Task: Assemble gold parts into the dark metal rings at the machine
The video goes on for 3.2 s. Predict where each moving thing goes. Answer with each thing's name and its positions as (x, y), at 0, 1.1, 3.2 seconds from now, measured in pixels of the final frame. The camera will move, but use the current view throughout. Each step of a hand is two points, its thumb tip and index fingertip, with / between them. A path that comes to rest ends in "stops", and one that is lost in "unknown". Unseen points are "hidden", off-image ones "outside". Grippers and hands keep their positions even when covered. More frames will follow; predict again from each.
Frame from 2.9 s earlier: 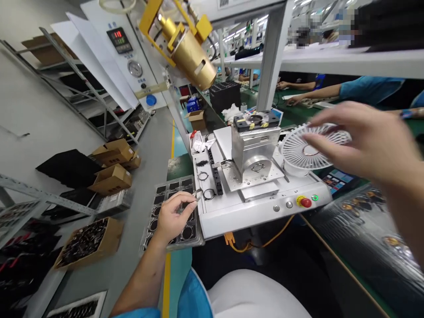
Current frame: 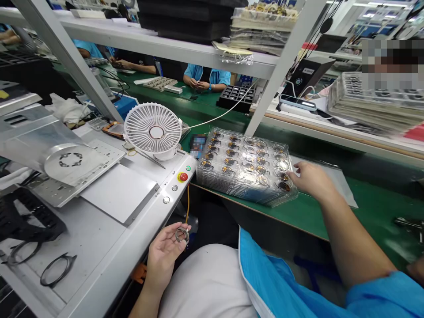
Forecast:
dark metal ring: (181, 236) (196, 232) (203, 220)
clear plastic tray: (248, 161) (266, 148) hidden
left hand: (185, 240)/(180, 226) (199, 239)/(196, 222) (208, 225)/(202, 214)
right hand: (286, 171)/(292, 168) (311, 154)/(313, 159) unknown

